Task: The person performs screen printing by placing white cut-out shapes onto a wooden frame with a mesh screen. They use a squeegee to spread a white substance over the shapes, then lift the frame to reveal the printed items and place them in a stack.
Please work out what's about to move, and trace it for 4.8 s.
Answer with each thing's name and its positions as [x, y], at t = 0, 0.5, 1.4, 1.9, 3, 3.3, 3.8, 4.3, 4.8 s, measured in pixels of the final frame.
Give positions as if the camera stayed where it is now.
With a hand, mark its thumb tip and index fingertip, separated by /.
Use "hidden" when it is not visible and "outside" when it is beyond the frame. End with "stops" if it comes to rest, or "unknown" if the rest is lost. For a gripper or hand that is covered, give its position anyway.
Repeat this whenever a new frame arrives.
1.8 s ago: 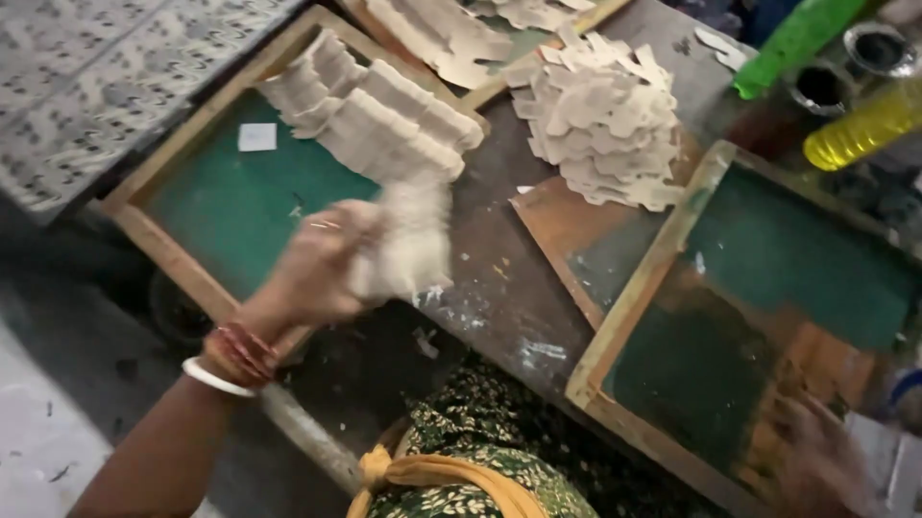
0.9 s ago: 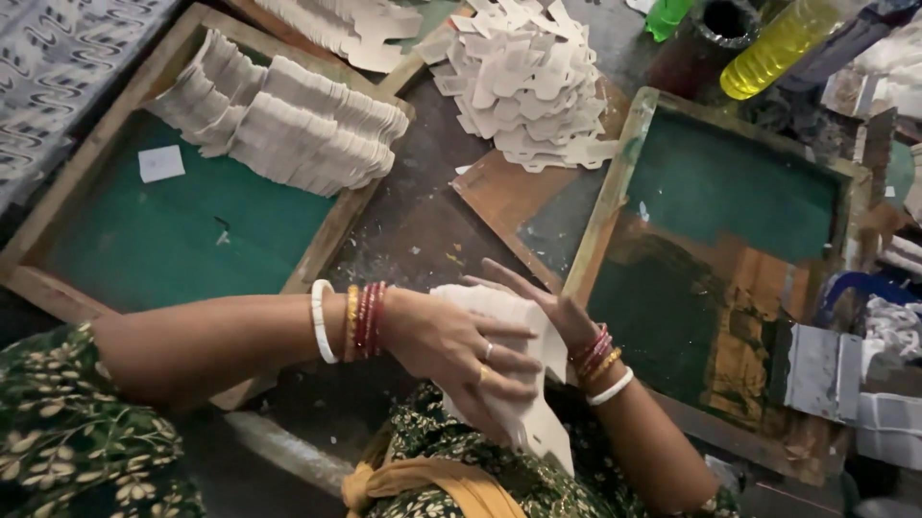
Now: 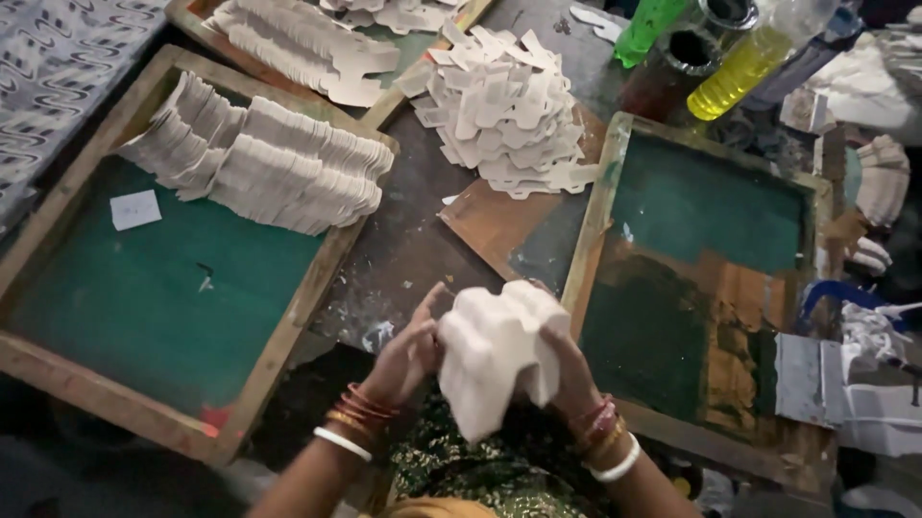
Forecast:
stack of white cut-outs: [497, 350] [492, 239] [459, 232] [474, 243] stops
loose heap of white cut-outs: [504, 109] [504, 109] [504, 109] [500, 101] [502, 114] [516, 108] [524, 46] [241, 115] [161, 189]
left hand: [456, 347]/[460, 290] [487, 247]/[469, 196] [517, 271]/[514, 225] [468, 137]/[443, 133] [459, 110]/[465, 85] [483, 93]/[481, 77] [469, 32]/[474, 29] [189, 128]/[207, 116] [200, 289]/[179, 291]
right hand: [542, 328]/[514, 300] [535, 215]/[515, 199] [532, 248]/[540, 219] [563, 166]/[573, 152] [564, 82]/[545, 93] [562, 87]/[557, 91] [563, 9]/[562, 5] [279, 57]/[281, 46] [325, 198]/[304, 146]

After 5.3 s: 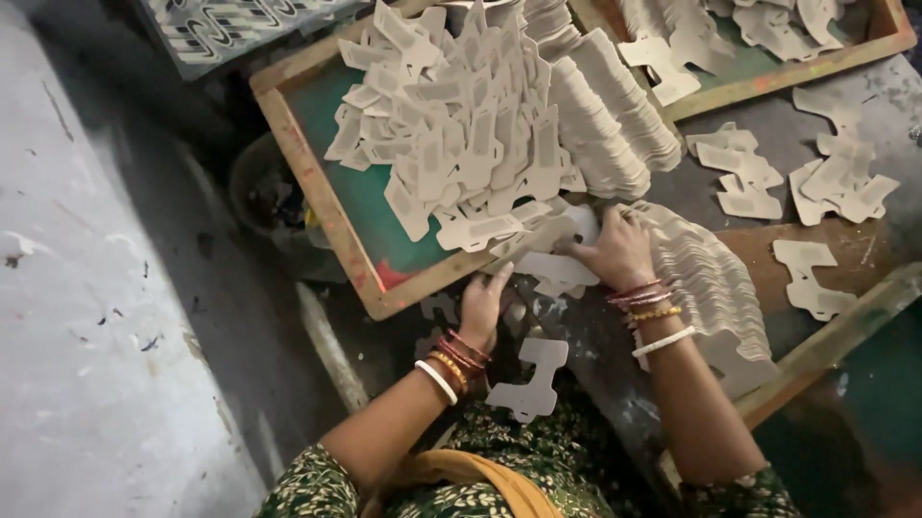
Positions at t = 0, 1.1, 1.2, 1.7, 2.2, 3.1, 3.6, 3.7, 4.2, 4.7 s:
white cut-out: [530, 380] [558, 352] [567, 351] [568, 304] hidden hidden hidden hidden hidden hidden
few white cut-outs: [550, 256] [524, 143] [520, 126] hidden hidden hidden hidden hidden hidden hidden
small bunch of white cut-outs: [736, 171] [736, 171] [736, 171] [736, 171] [736, 171] [770, 218] [836, 182] [812, 163] hidden hidden
bunch of white cut-outs: [841, 165] [841, 165] [841, 165] [841, 165] [841, 165] [835, 198] [876, 165] [904, 156] [505, 128] hidden
left hand: [508, 271]/[513, 267] [555, 377]/[539, 328] [587, 416]/[564, 332] [524, 336]/[540, 305] [459, 231]/[447, 219] [736, 232]/[745, 166] [770, 203]/[781, 181] [748, 187]/[759, 150] [424, 154]/[376, 96] [457, 148]/[428, 101]

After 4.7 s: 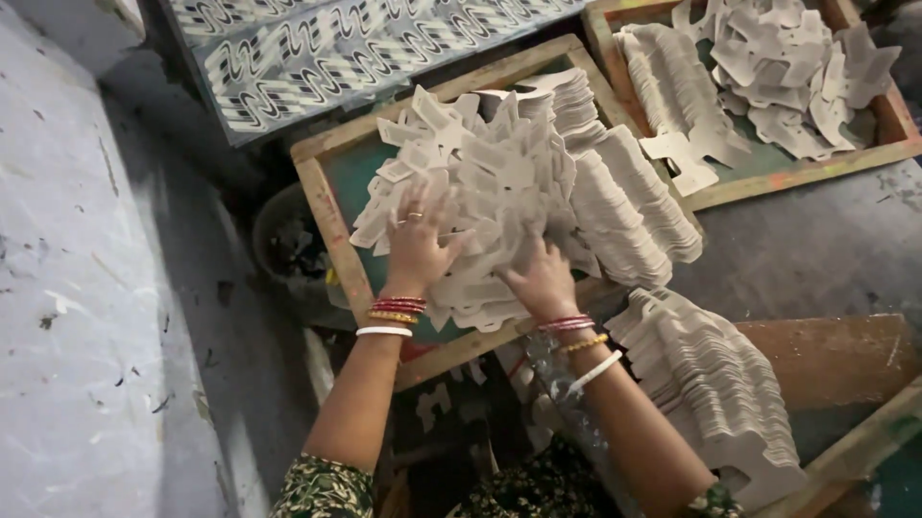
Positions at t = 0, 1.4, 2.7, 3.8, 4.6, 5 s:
loose heap of white cut-outs: [468, 201] [615, 343] stops
wooden printing screen with inked mesh: [879, 475] outside hidden outside outside outside
left hand: [462, 229]/[436, 185] outside outside outside outside outside
right hand: [498, 270]/[531, 219] outside unknown

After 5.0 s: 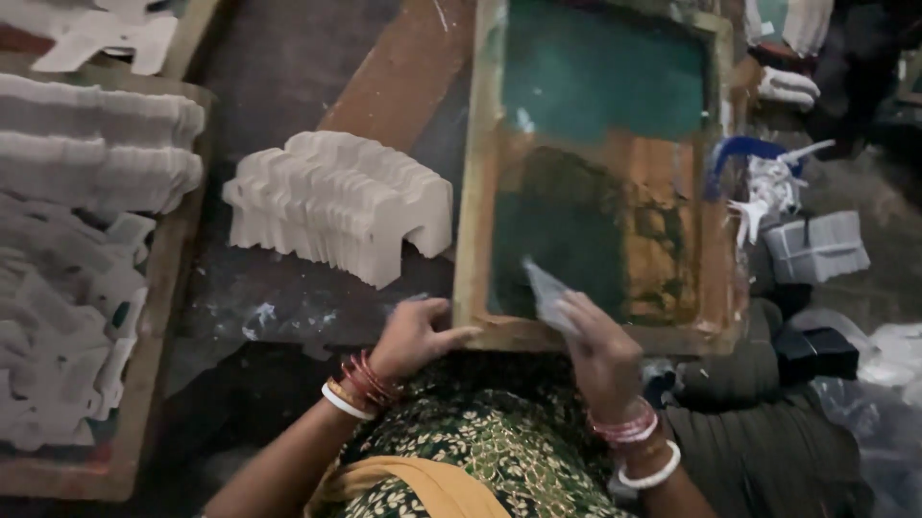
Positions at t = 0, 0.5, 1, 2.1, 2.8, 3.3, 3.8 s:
wooden printing screen with inked mesh: [602, 170] [752, 189] [786, 208] [790, 221] [667, 168] [607, 168] [608, 172]
flat grey squeegee: [550, 295] hidden hidden hidden [631, 304] [572, 201] [552, 308]
white cut-out: hidden [551, 238] [374, 26] stops
white cut-out: hidden hidden [426, 206] [549, 230] outside stops
left hand: [476, 338]/[443, 331] [521, 212]/[514, 209] [452, 233]/[447, 197] [570, 278]/[589, 263] [517, 334]/[529, 330] [473, 347]/[435, 322] [483, 341]/[449, 327]
right hand: [563, 333]/[554, 308] [766, 354]/[813, 354] [796, 386]/[840, 389] [791, 365]/[846, 391] [688, 332]/[684, 309] [571, 224]/[565, 205] [563, 345]/[555, 317]

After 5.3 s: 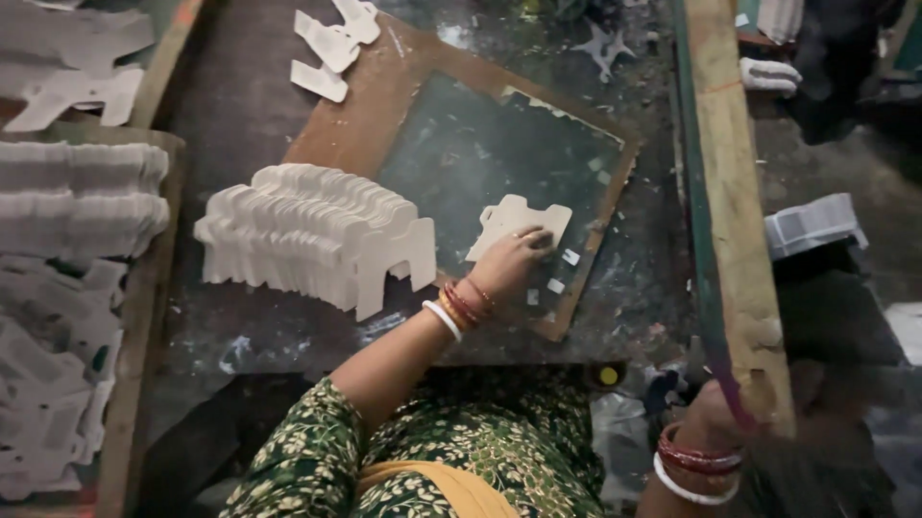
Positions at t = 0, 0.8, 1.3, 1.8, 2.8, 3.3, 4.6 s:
wooden printing screen with inked mesh: [728, 201] [589, 166] [558, 175] [554, 178] [700, 183] [725, 208] [557, 174]
flat grey squeegee: hidden [582, 286] [525, 209] [531, 304] hidden hidden [529, 222]
white cut-out: [519, 226] [323, 55] stops
white cut-out: [395, 259] [395, 259] [395, 259] [395, 259] [394, 250] [519, 226] hidden
left hand: [533, 272]/[553, 253] [486, 340]/[497, 336] [448, 361]/[423, 341] [459, 370]/[443, 344] [416, 286]/[424, 259] [539, 273]/[554, 256] [448, 363]/[427, 346]
right hand: [771, 364]/[831, 365] [627, 309]/[640, 291] [527, 236]/[519, 216] [539, 339]/[534, 315] [737, 350]/[787, 363] [774, 376]/[835, 374] [536, 248]/[527, 228]

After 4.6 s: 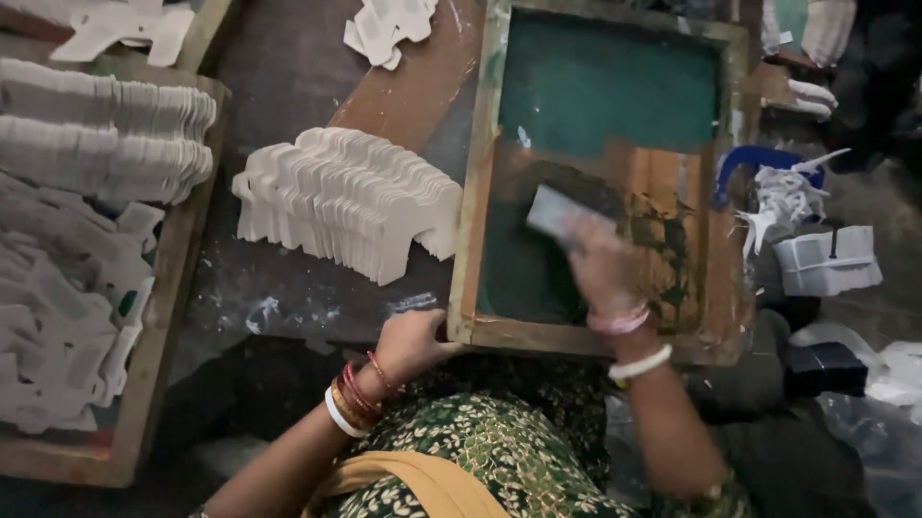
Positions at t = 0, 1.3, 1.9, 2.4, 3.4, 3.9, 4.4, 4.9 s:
wooden printing screen with inked mesh: [602, 173] [792, 223] [795, 229] [773, 233] [607, 173] [622, 179] [764, 197] [787, 213]
flat grey squeegee: [566, 217] hidden hidden hidden [574, 203] [558, 298] hidden hidden
white cut-out: hidden [446, 219] [520, 257] [570, 245] hidden hidden [559, 248] [401, 15]
left hand: [465, 347]/[444, 328] [446, 228]/[444, 197] [516, 293]/[528, 272] [553, 309]/[574, 277] [468, 354]/[437, 321] [487, 362]/[465, 332] [516, 210]/[512, 201] [454, 264]/[455, 231]
right hand: [569, 244]/[563, 223] [801, 405]/[854, 409] [808, 379]/[852, 382] [788, 373]/[825, 392] [573, 233]/[570, 213] [570, 341]/[565, 313] [801, 377]/[859, 373] [815, 398]/[882, 423]

